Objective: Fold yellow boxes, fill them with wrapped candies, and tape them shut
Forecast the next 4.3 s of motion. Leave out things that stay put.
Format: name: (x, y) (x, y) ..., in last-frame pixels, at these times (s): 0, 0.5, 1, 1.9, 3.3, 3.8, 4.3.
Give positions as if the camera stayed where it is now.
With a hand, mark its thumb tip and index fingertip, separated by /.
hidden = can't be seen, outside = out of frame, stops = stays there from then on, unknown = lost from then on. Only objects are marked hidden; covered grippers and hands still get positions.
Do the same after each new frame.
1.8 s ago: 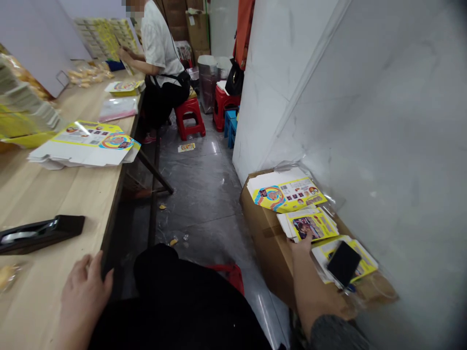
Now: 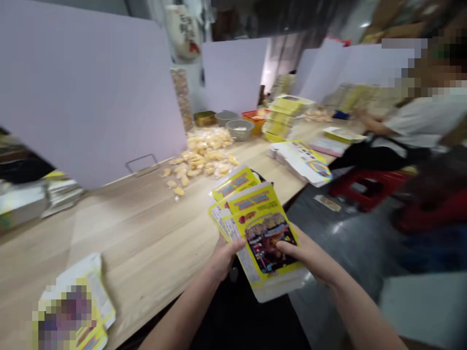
bunch of flat yellow boxes: (259, 233) (164, 219) (154, 222) (168, 219) (172, 217) (165, 217) (168, 216)
left hand: (245, 238)/(239, 214) (153, 220)/(162, 213) (147, 229)/(151, 222) (161, 224)/(163, 221) (165, 221)/(162, 217) (165, 220)/(157, 214) (167, 221)/(161, 213)
right hand: (275, 243)/(271, 221) (190, 220)/(187, 210) (172, 235)/(168, 228) (197, 220)/(196, 227) (199, 227)/(197, 222) (233, 259)/(235, 259) unknown

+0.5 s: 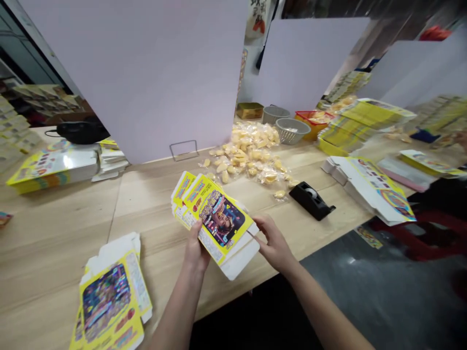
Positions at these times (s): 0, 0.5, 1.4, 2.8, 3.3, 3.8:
bunch of flat yellow boxes: (215, 222) (201, 221) (218, 223) (222, 220) (212, 216) (215, 217)
left hand: (203, 219)/(208, 210) (190, 224)/(191, 215) (208, 224)/(207, 219) (212, 222)/(207, 215) (212, 220)/(204, 211) (214, 222)/(208, 211)
right hand: (250, 235)/(248, 222) (228, 248)/(227, 239) (261, 239)/(253, 243) (253, 242)/(251, 236) (293, 296)/(297, 297) unknown

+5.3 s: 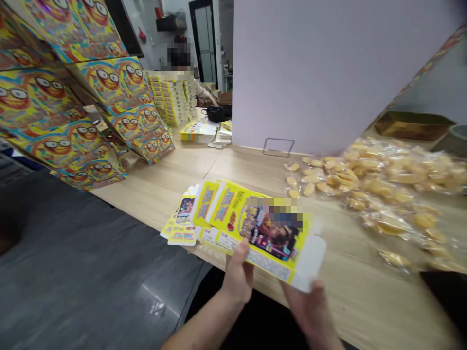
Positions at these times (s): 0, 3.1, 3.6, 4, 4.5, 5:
bunch of flat yellow boxes: (259, 231) (192, 204) stops
yellow printed candy box: hidden hidden (196, 192) (230, 220) (293, 274) (292, 287)
left hand: (246, 240)/(236, 222) (296, 212)/(292, 195) (216, 202)/(210, 188) unknown
right hand: (314, 276)/(285, 245) (363, 210)/(370, 207) (356, 239)/(375, 236) (306, 237)/(307, 223) (330, 269)/(318, 260) (294, 290)/(317, 286)

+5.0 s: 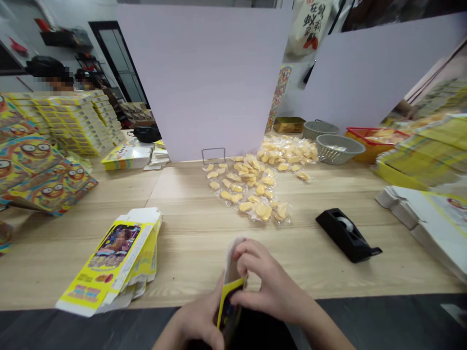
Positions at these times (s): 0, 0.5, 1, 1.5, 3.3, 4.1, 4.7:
yellow printed candy box: (232, 292) (244, 279) (244, 314) (239, 317) (241, 262) (246, 248) (244, 237)
black tape dispenser: (346, 234) (346, 234) (346, 234) (346, 234) (321, 227) (316, 223) (316, 223)
left hand: outside/(253, 283) (231, 266)/(211, 233) (233, 268)/(232, 269) (236, 273)/(234, 264) (228, 240)/(225, 231) (233, 245)/(230, 235) (234, 253)/(243, 246)
right hand: (234, 294)/(248, 278) (254, 258)/(262, 236) (270, 251)/(255, 246) (261, 273)/(248, 252) (330, 240)/(351, 233) unknown

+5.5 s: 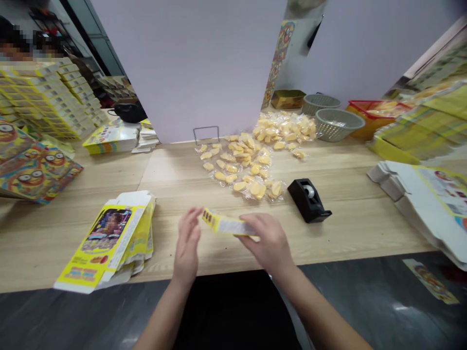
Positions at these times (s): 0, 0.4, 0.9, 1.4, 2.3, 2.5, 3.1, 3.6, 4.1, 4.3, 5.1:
yellow printed candy box: (228, 225) (210, 229) (202, 229) (207, 230) (205, 235) (204, 235) (206, 234) (207, 233) (207, 233) (203, 235) (203, 238)
wrapped yellow candy: hidden (254, 206) (255, 218) (284, 218) (230, 239) (230, 236) hidden hidden hidden hidden hidden
wrapped yellow candy: hidden hidden (229, 194) (225, 194) (229, 225) (228, 225) hidden hidden hidden hidden hidden
wrapped yellow candy: hidden hidden hidden hidden (230, 179) (230, 179) (230, 179) (225, 174) (254, 236) (242, 240) (229, 236)
wrapped yellow candy: hidden hidden hidden hidden hidden hidden hidden (256, 168) (267, 202) (242, 224) (231, 229)
left hand: (198, 227)/(199, 209) (219, 256)/(218, 227) (211, 235)/(212, 213) (224, 197)/(227, 195) (220, 258)/(219, 222) (219, 258)/(219, 221) (219, 226)/(220, 214) (224, 179)/(226, 177) (253, 238)/(252, 233) (240, 263)/(237, 227) (216, 258)/(215, 221)
right hand: (236, 233)/(231, 222) (240, 205)/(242, 202) (252, 230)/(256, 210) (286, 211)/(280, 214) (234, 241)/(225, 227) (238, 240)/(231, 227) (239, 207)/(238, 210) (255, 170)/(254, 173) (260, 201)/(257, 198) (243, 233)/(243, 212) (230, 242)/(229, 225)

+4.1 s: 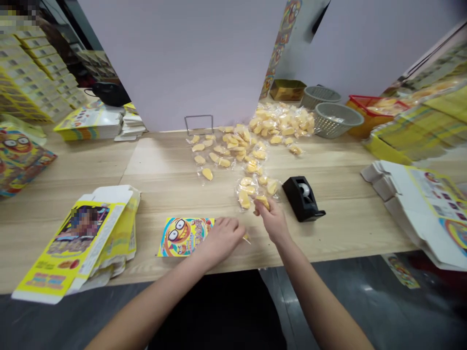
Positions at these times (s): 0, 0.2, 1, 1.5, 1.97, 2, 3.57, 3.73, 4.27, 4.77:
yellow printed candy box: (190, 237) (190, 237) (190, 238) (190, 236) (219, 222) (219, 223) (211, 234) (215, 229) (219, 225) (235, 214)
wrapped yellow candy: (245, 236) (232, 240) (219, 235) hidden hidden hidden hidden hidden hidden hidden
wrapped yellow candy: (261, 201) (233, 223) (221, 228) hidden hidden hidden hidden hidden hidden hidden
left hand: (244, 239)/(243, 232) (229, 264)/(228, 226) (204, 258)/(205, 219) (209, 256)/(205, 215) (209, 227)/(202, 214) (208, 227)/(203, 215) (205, 240)/(209, 233) (205, 237)/(208, 229) (206, 231)/(218, 224) (221, 223)/(233, 217)
right hand: (254, 200)/(251, 196) (233, 233)/(235, 210) (219, 242)/(219, 224) (208, 231)/(205, 226) (250, 215)/(244, 204) (247, 217)/(240, 207) (237, 241)/(224, 232) (236, 238)/(227, 226) (245, 240)/(245, 215) (316, 202)/(316, 205)

